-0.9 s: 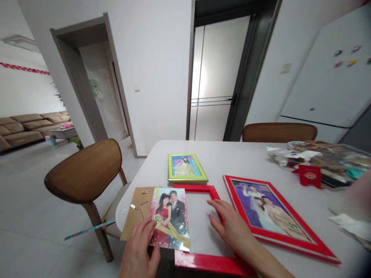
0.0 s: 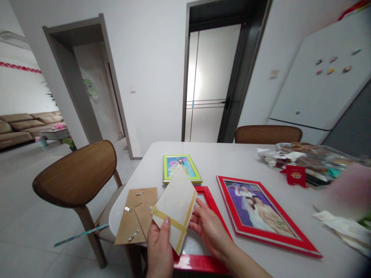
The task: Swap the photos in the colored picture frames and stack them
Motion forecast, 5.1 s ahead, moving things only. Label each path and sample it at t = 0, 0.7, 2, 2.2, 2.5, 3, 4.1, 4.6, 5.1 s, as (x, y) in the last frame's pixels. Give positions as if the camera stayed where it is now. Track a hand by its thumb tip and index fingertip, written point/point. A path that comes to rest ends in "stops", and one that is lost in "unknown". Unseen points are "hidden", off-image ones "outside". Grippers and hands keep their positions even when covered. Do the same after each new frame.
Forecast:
wedding couple photo with taped back: (176, 207) (196, 218) (198, 220) (198, 220) (198, 220) (198, 220) hidden hidden hidden
brown backing board with stand: (137, 215) (137, 215) (153, 212) (188, 220) (197, 219) (204, 207) (201, 217) (200, 218) (198, 219)
white filler sheet: hidden hidden hidden (160, 207) (160, 207) (178, 214) (181, 232) (181, 235) hidden
left hand: (166, 215)/(166, 204) (187, 250)/(191, 228) (144, 240)/(142, 217) (179, 252)/(177, 224) (186, 248)/(181, 217) (164, 214)/(156, 197) (175, 215)/(185, 204) (180, 219)/(182, 207) (198, 264)/(193, 234)
right hand: (194, 202)/(190, 193) (207, 204)/(197, 196) (168, 237)/(162, 212) (210, 245)/(200, 222) (220, 244)/(211, 224) (232, 222)/(226, 210) (229, 235)/(222, 223) (222, 236)/(215, 223) (217, 243)/(210, 228)

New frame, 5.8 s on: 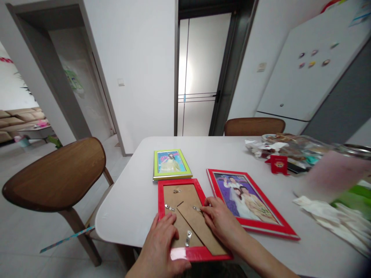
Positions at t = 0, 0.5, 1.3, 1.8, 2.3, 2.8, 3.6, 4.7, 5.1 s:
red picture frame: (187, 217) (187, 217) (187, 216) (186, 216) (185, 218) (185, 218) (191, 206) (246, 195) (247, 196)
brown backing board with stand: (187, 215) (186, 216) (186, 215) (184, 215) (184, 216) (185, 217) (190, 204) hidden hidden
right hand: (203, 211)/(199, 214) (206, 218)/(199, 211) (200, 219)/(192, 219) (193, 246)/(181, 242) (167, 211)/(165, 217) (177, 188)/(177, 191) unknown

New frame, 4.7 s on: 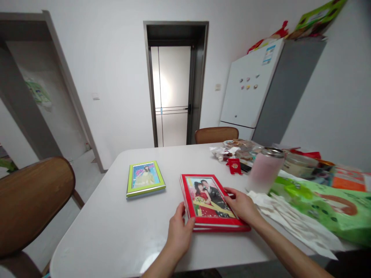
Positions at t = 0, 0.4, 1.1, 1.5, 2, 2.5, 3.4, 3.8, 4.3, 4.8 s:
lime green picture frame: (145, 178) (144, 177) (140, 214) (151, 240) (156, 245) stops
photo of girl in pale gown: (145, 176) (144, 176) (144, 213) hidden hidden hidden hidden hidden hidden hidden
left hand: (192, 218)/(185, 201) (143, 203)/(140, 197) (136, 234)/(133, 216) outside/(176, 258) (134, 257)/(133, 231) (134, 257)/(133, 230) (132, 252)/(133, 227) (128, 255)/(132, 228) stops
right hand: (224, 194)/(221, 188) (152, 197)/(149, 186) (151, 210)/(151, 193) (166, 224)/(166, 204) (173, 233)/(168, 224) (169, 223)/(169, 227) (145, 213)/(143, 211) (133, 239)/(134, 241) (156, 276)/(146, 271) (151, 263)/(147, 262)

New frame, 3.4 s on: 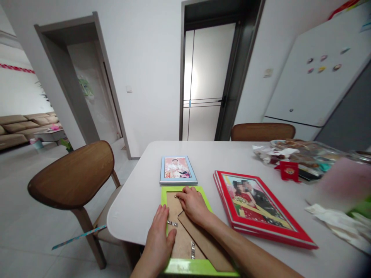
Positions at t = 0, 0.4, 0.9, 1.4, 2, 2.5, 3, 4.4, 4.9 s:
brown backing board with stand: (191, 225) (191, 226) (189, 225) (190, 226) (187, 218) (149, 216) (130, 215) stops
left hand: (170, 230)/(169, 209) (166, 231)/(168, 209) (167, 229)/(167, 208) (166, 229)/(167, 208) (173, 216)/(168, 203) (138, 209)/(139, 210) (133, 212)/(129, 198) (146, 234)/(144, 232) (149, 233)/(147, 230)
right hand: (180, 199)/(177, 197) (171, 219)/(172, 220) (197, 256)/(188, 249) (191, 243)/(187, 241) (194, 228)/(186, 212) (206, 220)/(204, 207) (214, 217)/(209, 197) (210, 220)/(203, 205) (179, 229)/(172, 216)

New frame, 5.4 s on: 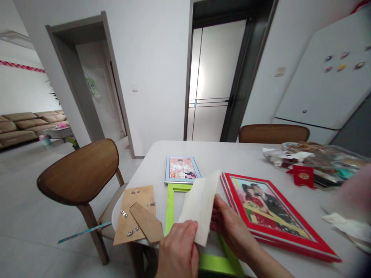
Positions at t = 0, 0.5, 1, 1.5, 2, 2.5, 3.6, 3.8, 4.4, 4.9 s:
brown backing board with stand: (136, 214) (136, 214) (136, 214) (136, 214) (136, 214) (137, 214) (201, 218) stops
white filler sheet: (198, 208) (204, 226) (212, 227) (202, 222) (200, 223) (197, 221) hidden hidden hidden hidden
left hand: (190, 243)/(199, 224) (214, 264)/(210, 236) (185, 241)/(175, 218) (188, 244)/(180, 220) (197, 254)/(189, 228) (143, 238)/(143, 214) (191, 252)/(190, 234) (193, 252)/(191, 239) (197, 277)/(192, 256) (196, 273)/(192, 255)
right hand: (211, 197)/(195, 197) (216, 216)/(206, 206) (223, 221)/(210, 205) (211, 215)/(204, 199) (206, 207)/(210, 205) (189, 221)/(186, 208) (221, 252)/(213, 233) (219, 250)/(211, 232) (215, 213)/(209, 216) (216, 224)/(207, 219)

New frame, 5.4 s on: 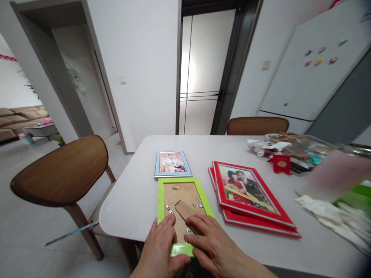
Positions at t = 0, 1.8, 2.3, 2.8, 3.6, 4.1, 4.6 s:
red picture frame: (246, 189) (246, 189) (246, 189) (246, 189) (256, 208) (244, 196) (244, 196)
lime green picture frame: (186, 214) (186, 214) (200, 195) (250, 179) (251, 193) (242, 177) (242, 177)
photo of girl in pale gown: hidden hidden hidden (249, 176) (250, 191) (243, 176) (243, 176)
light blue picture frame: (172, 163) (172, 163) (172, 163) (172, 163) (172, 163) (172, 163) (178, 192)
left hand: (183, 262)/(179, 245) (176, 232)/(179, 237) unknown
right hand: (196, 251)/(185, 244) (184, 180)/(184, 184) (208, 206)/(189, 201) (271, 179)/(260, 180) (279, 199)/(272, 189) (268, 178)/(266, 171) (202, 193)/(201, 182)

